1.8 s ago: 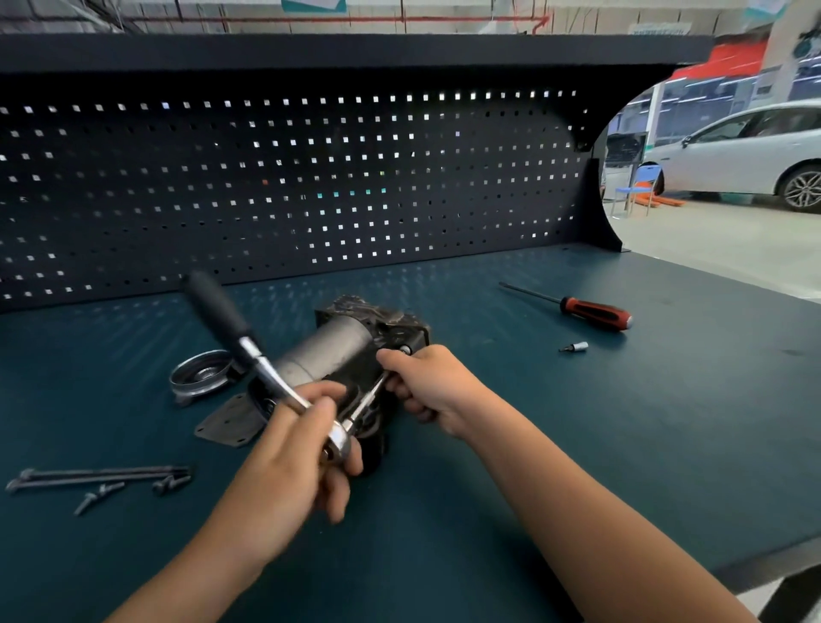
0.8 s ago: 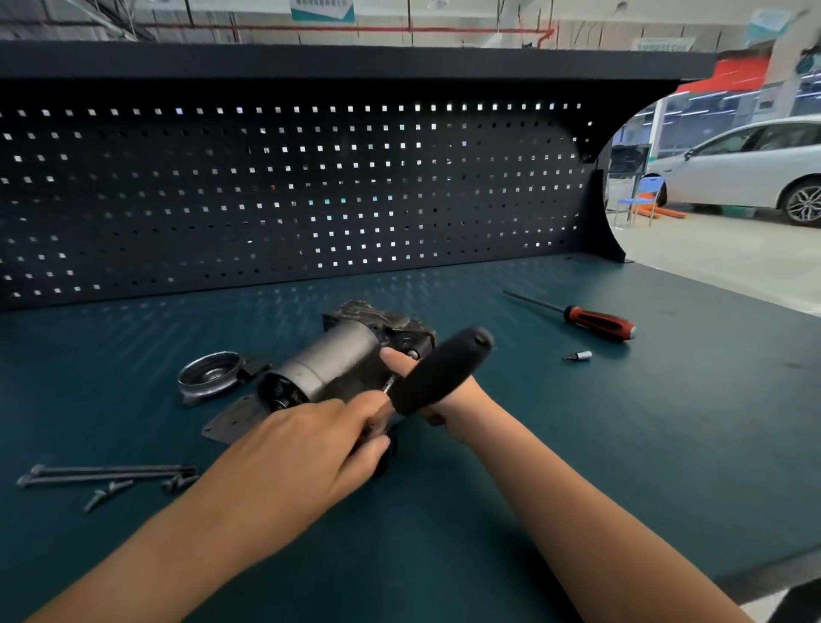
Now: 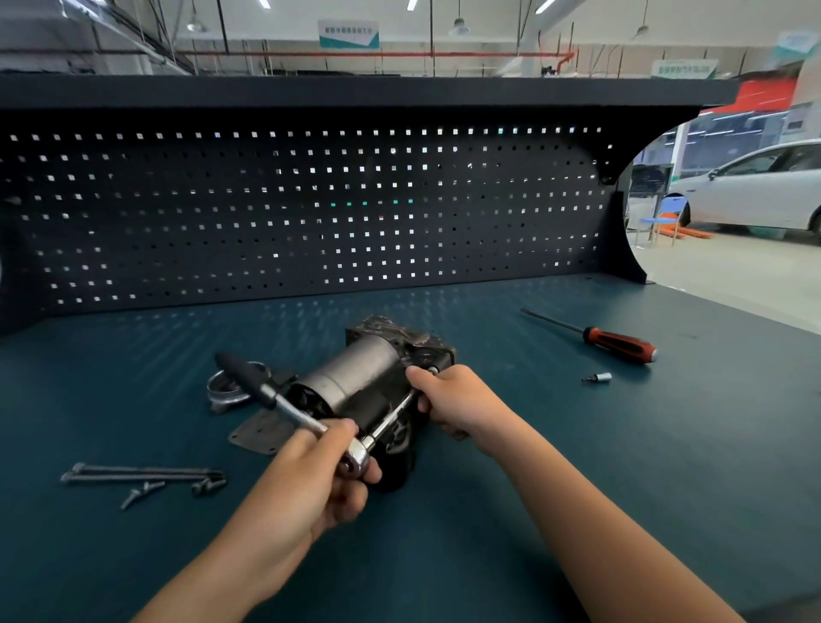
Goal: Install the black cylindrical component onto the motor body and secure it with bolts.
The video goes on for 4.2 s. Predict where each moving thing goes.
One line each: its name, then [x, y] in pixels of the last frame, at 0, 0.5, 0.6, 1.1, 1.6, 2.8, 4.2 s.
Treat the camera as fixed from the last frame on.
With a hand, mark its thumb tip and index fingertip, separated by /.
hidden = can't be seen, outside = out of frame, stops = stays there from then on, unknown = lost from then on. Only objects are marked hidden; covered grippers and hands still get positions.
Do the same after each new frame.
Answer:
ratchet wrench with black handle and extension bar: [301, 416] [346, 395] [342, 389] [355, 380] [388, 441] [400, 467] [310, 400]
left hand: [351, 415]/[362, 432] [376, 433]/[377, 410] [377, 424]/[380, 403] [389, 420]/[397, 395] [386, 470]/[390, 451] [377, 531]/[379, 461] [360, 404]/[357, 432]
right hand: [406, 371]/[419, 408] [377, 499]/[355, 377] [379, 485]/[351, 383] [367, 465]/[343, 379] [403, 434]/[395, 360] [399, 373]/[422, 410] [411, 372]/[422, 402]

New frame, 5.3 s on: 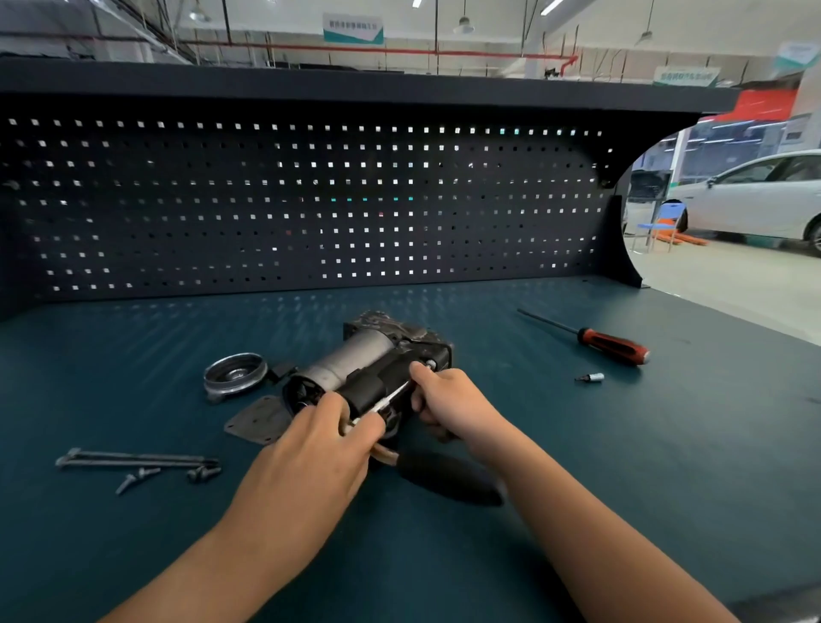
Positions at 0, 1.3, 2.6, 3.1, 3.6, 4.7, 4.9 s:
ratchet wrench with black handle and extension bar: [385, 455] [304, 396] [427, 446] [315, 384] [297, 404] [343, 388] [415, 471]
left hand: [360, 488]/[370, 460] [355, 393]/[361, 429] [412, 489]/[399, 459] [354, 392]/[367, 405] [332, 386]/[352, 405] [385, 408]/[360, 419] [391, 511]/[377, 468]
right hand: [411, 365]/[417, 406] [434, 371]/[438, 348] [402, 364]/[424, 400] [412, 363]/[423, 403] [450, 381]/[454, 377] [404, 358]/[426, 396] [402, 364]/[421, 397]

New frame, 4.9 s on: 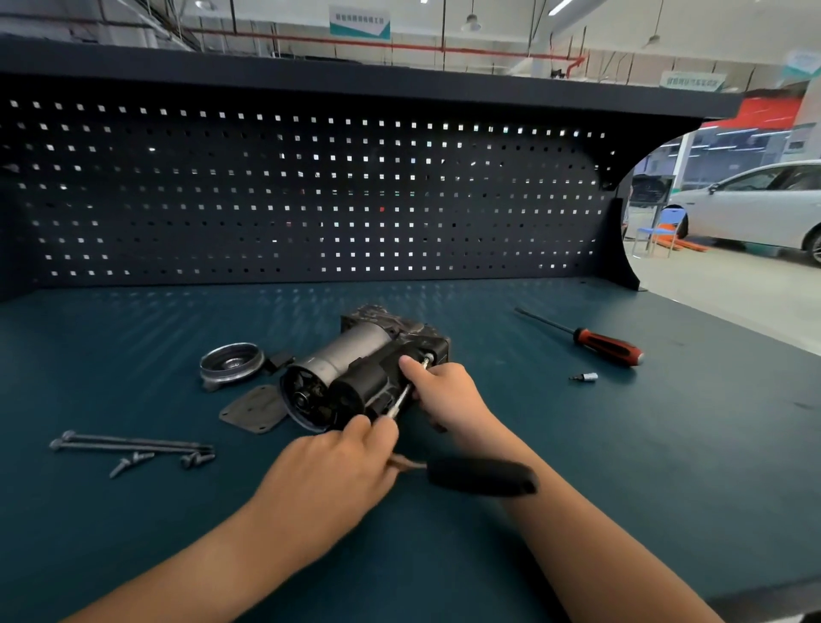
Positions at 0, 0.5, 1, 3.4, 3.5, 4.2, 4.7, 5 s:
ratchet wrench with black handle and extension bar: [408, 462] [310, 373] [295, 380] hidden [362, 374] [411, 444] [329, 381] [401, 444]
left hand: [383, 501]/[370, 458] [358, 375]/[353, 403] [338, 376]/[347, 402] unknown

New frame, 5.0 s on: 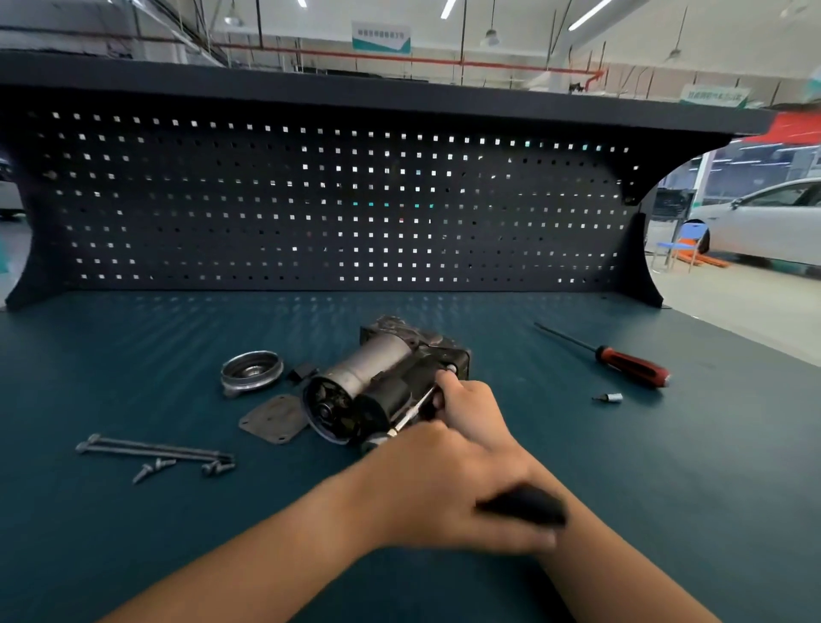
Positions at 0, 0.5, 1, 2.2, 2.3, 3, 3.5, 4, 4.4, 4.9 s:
ratchet wrench with black handle and extension bar: [423, 462] [340, 405] [431, 472] [369, 387] [409, 410] [381, 388] [336, 399] [333, 399] [430, 461] [362, 380]
left hand: [539, 515]/[500, 480] [263, 319]/[304, 346] [536, 538]/[496, 492] [400, 422]/[372, 416] [409, 427]/[385, 420] [406, 417]/[378, 413] [393, 403]/[386, 431] [388, 402]/[394, 428] [407, 463]/[411, 420] [407, 404]/[397, 408]
right hand: [434, 385]/[437, 410] [426, 359]/[459, 400] [433, 364]/[439, 406] [430, 365]/[443, 403] [430, 370]/[438, 402] [432, 366]/[435, 404] [432, 364]/[448, 405] [433, 364]/[433, 400] stops

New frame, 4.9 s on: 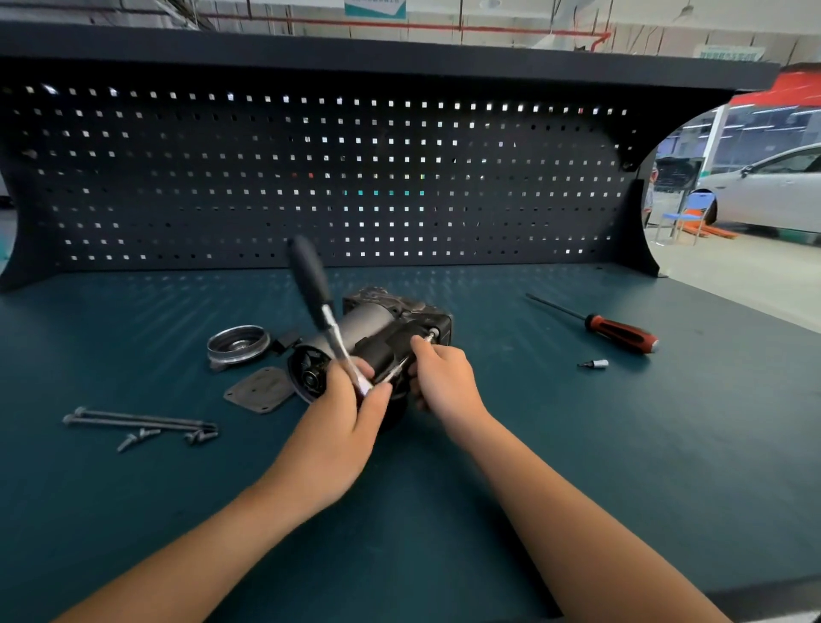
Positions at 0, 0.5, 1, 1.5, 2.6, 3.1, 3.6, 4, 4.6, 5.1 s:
ratchet wrench with black handle and extension bar: [339, 348] [309, 355] [402, 402] [331, 357] [382, 445] [345, 380] [351, 396] [372, 398] [309, 384] [391, 392]
left hand: [380, 370]/[371, 373] [352, 350]/[350, 384] [386, 432]/[364, 410] [360, 375]/[338, 383] [353, 440]/[353, 386] [373, 392]/[342, 391] [380, 402]/[353, 372] [399, 414]/[369, 377] [351, 369]/[380, 395] [393, 398]/[375, 369]
right hand: [414, 339]/[414, 373] [407, 392]/[439, 322] [418, 369]/[433, 335] [432, 342]/[426, 327] [432, 344]/[437, 320] [433, 344]/[441, 323] [428, 347]/[451, 357] [405, 343]/[416, 382] [411, 339]/[422, 377] [420, 347]/[430, 367]

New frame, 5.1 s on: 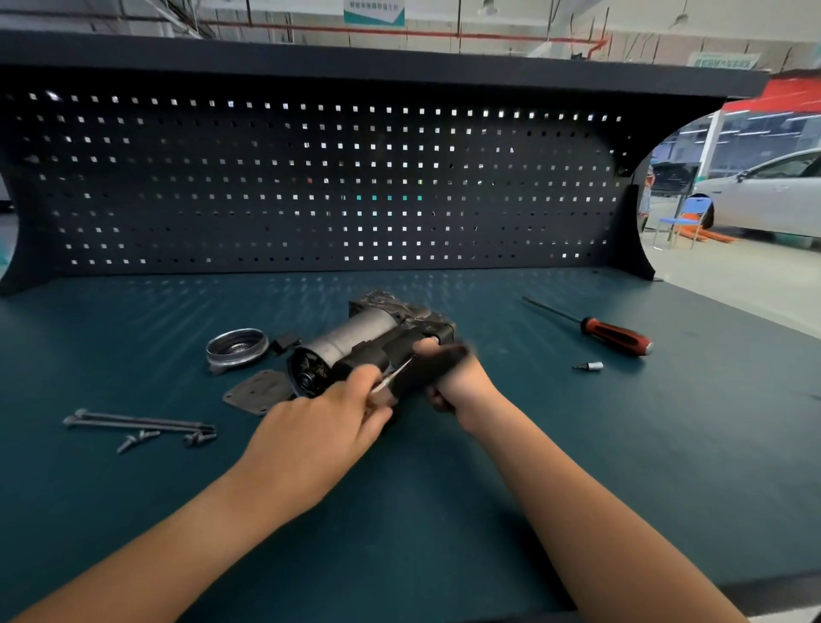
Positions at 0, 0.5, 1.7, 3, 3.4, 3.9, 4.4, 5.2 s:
ratchet wrench with black handle and extension bar: [387, 393] [414, 378] [315, 349] [364, 366] [347, 355] [402, 454] [395, 413] [385, 385]
left hand: [389, 398]/[371, 370] [418, 402]/[403, 381] [360, 346]/[371, 365] [373, 379]/[367, 392] [360, 375]/[364, 381] [377, 440]/[373, 427] [395, 416]/[393, 402] [372, 385]/[378, 373]
right hand: [416, 349]/[426, 368] [418, 348]/[411, 369] [408, 337]/[409, 377] [431, 346]/[442, 323] [429, 348]/[439, 324] [444, 340]/[449, 341] [406, 351]/[416, 381] [419, 344]/[426, 364]

